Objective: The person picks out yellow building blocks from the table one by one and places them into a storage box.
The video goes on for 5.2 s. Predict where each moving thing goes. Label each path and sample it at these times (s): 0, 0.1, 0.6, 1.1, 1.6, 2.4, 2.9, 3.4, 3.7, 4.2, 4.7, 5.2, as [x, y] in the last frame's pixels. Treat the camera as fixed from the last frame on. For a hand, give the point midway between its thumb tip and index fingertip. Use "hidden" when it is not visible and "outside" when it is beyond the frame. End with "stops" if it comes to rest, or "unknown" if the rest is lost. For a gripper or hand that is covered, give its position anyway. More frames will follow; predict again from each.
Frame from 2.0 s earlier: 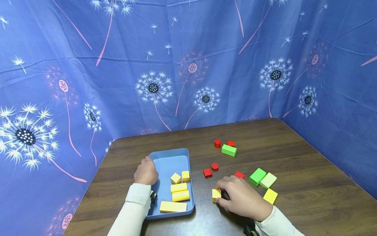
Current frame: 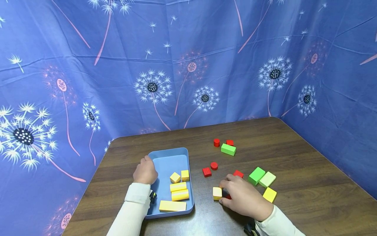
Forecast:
small yellow cube block: [217, 193] [217, 193] [217, 187] [217, 175] [207, 172] [186, 179] [172, 188] [168, 190] [166, 191] [164, 193] [165, 193] [166, 195]
right hand: [225, 197] [224, 197] [225, 190] [224, 177] [214, 176] [192, 183] [177, 192] [174, 194] [172, 195] stops

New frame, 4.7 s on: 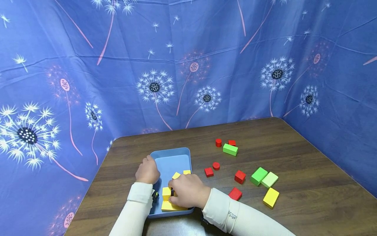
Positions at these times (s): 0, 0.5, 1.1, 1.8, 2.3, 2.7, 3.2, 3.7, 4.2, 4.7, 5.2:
left hand: [155, 166] [155, 166] [155, 166] [156, 165] [186, 154] [200, 143] [195, 144] [178, 155] [169, 163] [164, 169] [163, 171]
right hand: [173, 198] [175, 197] [187, 200] [220, 185] [224, 152] [221, 135] [216, 139] [234, 154] [255, 178] [266, 196] [271, 197]

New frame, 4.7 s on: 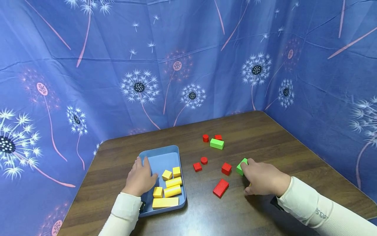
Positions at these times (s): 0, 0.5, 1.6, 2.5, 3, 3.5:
flat yellow rectangular block: [252, 186] [250, 186] [230, 175] [182, 173] [164, 176] [154, 182]
right hand: [249, 183] [254, 184] [234, 177] [185, 176] [168, 178] [157, 184]

